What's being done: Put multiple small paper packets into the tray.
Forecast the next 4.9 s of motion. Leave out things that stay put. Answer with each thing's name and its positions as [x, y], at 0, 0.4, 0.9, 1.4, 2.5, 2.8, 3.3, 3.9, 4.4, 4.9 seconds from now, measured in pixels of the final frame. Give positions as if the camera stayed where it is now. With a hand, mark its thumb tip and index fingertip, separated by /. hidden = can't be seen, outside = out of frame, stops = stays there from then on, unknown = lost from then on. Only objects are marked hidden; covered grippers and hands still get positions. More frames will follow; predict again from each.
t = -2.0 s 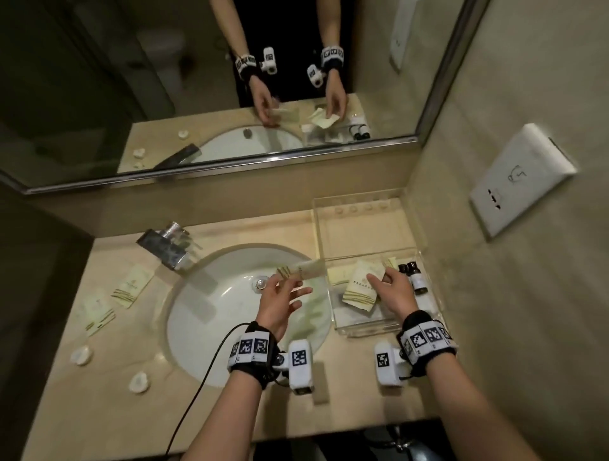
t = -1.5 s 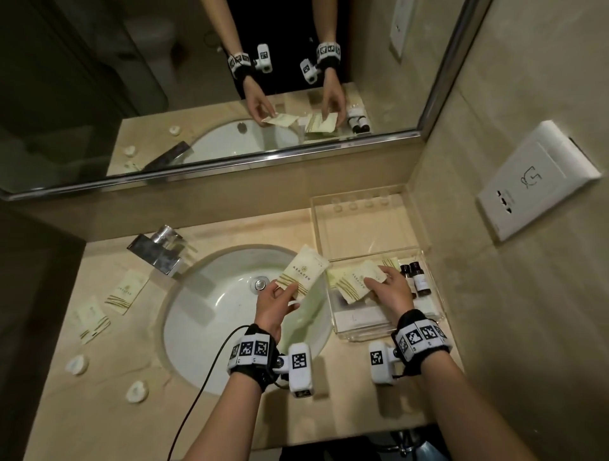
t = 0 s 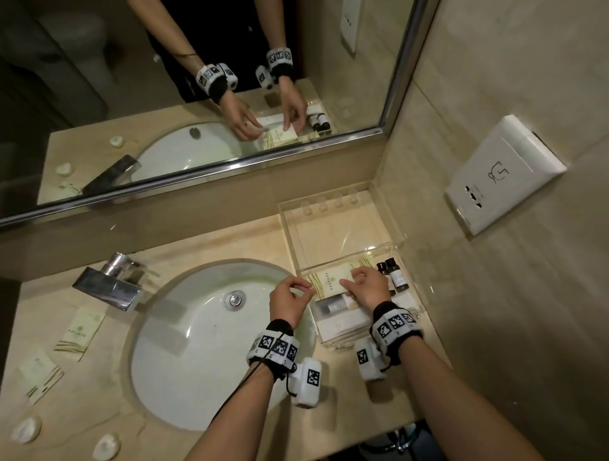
pale yellow striped paper packet: [40, 375] [40, 375] [40, 375] [40, 375] [40, 375] [40, 370] [60, 359] [104, 347] [215, 323] [308, 301]
pale yellow striped paper packet: [80, 332] [80, 332] [80, 332] [80, 332] [80, 332] [75, 336] [102, 339] [130, 324] [230, 324] [308, 314]
left hand: [314, 290]/[310, 286] [325, 303]/[321, 290] [318, 299]/[318, 290] [299, 298]/[298, 294] [4, 436]/outside [21, 406]/[13, 384] [37, 391]/[41, 351] [70, 356]/[67, 347] [203, 323]/[213, 321] [301, 312]/[294, 297]
right hand: [342, 282]/[351, 276] [341, 283]/[352, 278] [345, 284]/[350, 278] [347, 282]/[350, 277] [50, 386]/[57, 371] [53, 373]/[59, 331] [87, 358]/[72, 335] [102, 342]/[110, 330] [225, 343]/[209, 317] [332, 304]/[337, 289]

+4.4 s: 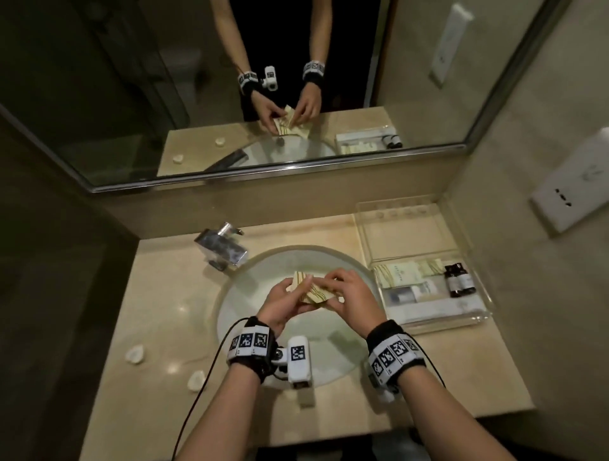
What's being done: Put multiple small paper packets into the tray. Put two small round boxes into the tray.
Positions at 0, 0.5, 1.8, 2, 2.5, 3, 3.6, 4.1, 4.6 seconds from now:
pale yellow striped paper packet: [309, 288] [391, 284] [404, 292] [416, 300] [415, 306] stops
pale yellow striped paper packet: [321, 293] [389, 297] hidden hidden hidden hidden hidden hidden hidden
left hand: [311, 279]/[313, 283] [394, 286]/[385, 274] [395, 288]/[391, 286] [393, 291]/[387, 287] [408, 315]/[404, 294] [397, 303]/[396, 288] [260, 331]/[260, 325] [163, 378]/[160, 373] [151, 363]/[138, 344]
right hand: [324, 301]/[314, 277] [419, 286]/[421, 276] [421, 290]/[423, 284] [435, 296]/[442, 286] [430, 309]/[440, 299] [435, 294]/[443, 290] [295, 304]/[293, 307] [204, 375]/[204, 362] [198, 392]/[195, 372]

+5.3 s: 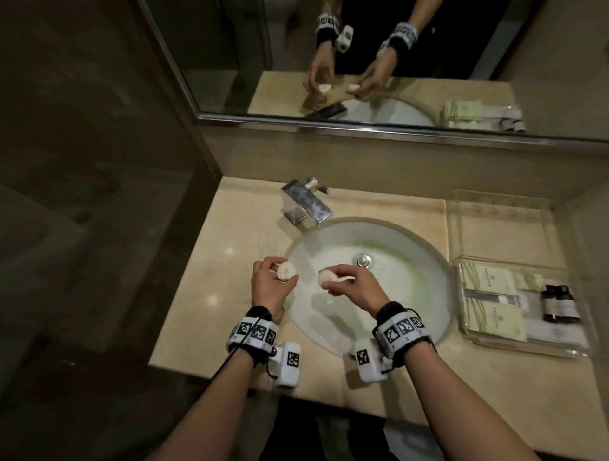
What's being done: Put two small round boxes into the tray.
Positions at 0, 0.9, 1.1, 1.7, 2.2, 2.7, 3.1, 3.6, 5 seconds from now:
small round white box: [285, 271] [533, 291] [551, 296] [542, 287] [539, 276] [541, 267] [577, 270] [604, 280] [595, 275]
small round white box: [327, 278] [569, 303] [577, 304] [608, 313] [584, 308] [549, 280] hidden hidden hidden
left hand: [296, 280]/[287, 264] [530, 304]/[525, 280] [546, 309]/[540, 285] [530, 294]/[531, 279] [524, 283]/[515, 272] [516, 277]/[502, 263] [532, 274]/[534, 265] [529, 290]/[547, 285] [529, 292]/[551, 278]
right hand: [324, 286]/[323, 274] [564, 306]/[544, 288] [579, 307]/[560, 291] [586, 314]/[595, 301] [569, 307]/[578, 303] [533, 281]/[547, 281] [551, 270]/[549, 267] [564, 282]/[571, 280] [553, 312]/[572, 302]

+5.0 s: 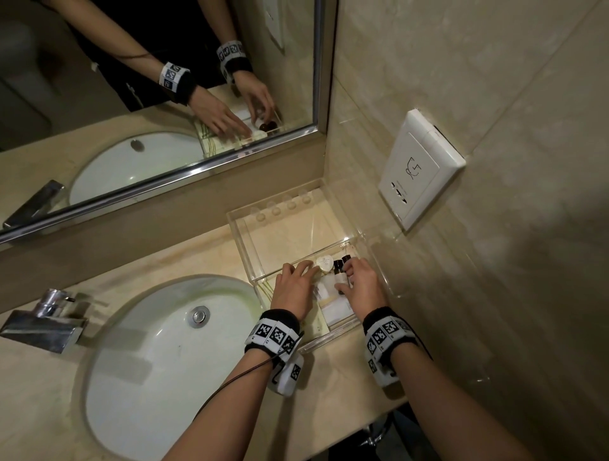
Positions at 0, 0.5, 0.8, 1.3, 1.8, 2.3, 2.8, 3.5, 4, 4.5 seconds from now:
clear plastic tray: [322, 297] [322, 297] [322, 297] [322, 297] [322, 297] [322, 297] [320, 298] [315, 280] [304, 257] [299, 249]
left hand: [308, 286]/[319, 263] [305, 289]/[317, 267] [287, 298]/[286, 278] [283, 305]/[290, 284] [278, 299]/[275, 290] [274, 337]/[268, 330] [277, 344]/[269, 322] [271, 324]/[265, 303] [266, 293]/[258, 288] [277, 278]/[262, 295]
right hand: [337, 289]/[343, 273] [342, 284]/[345, 274] [325, 274]/[325, 259] [326, 274]/[323, 266] [340, 273]/[340, 268] [361, 314]/[372, 324] [355, 318]/[356, 319] [353, 300]/[359, 296] [336, 274]/[340, 275] [332, 265]/[338, 266]

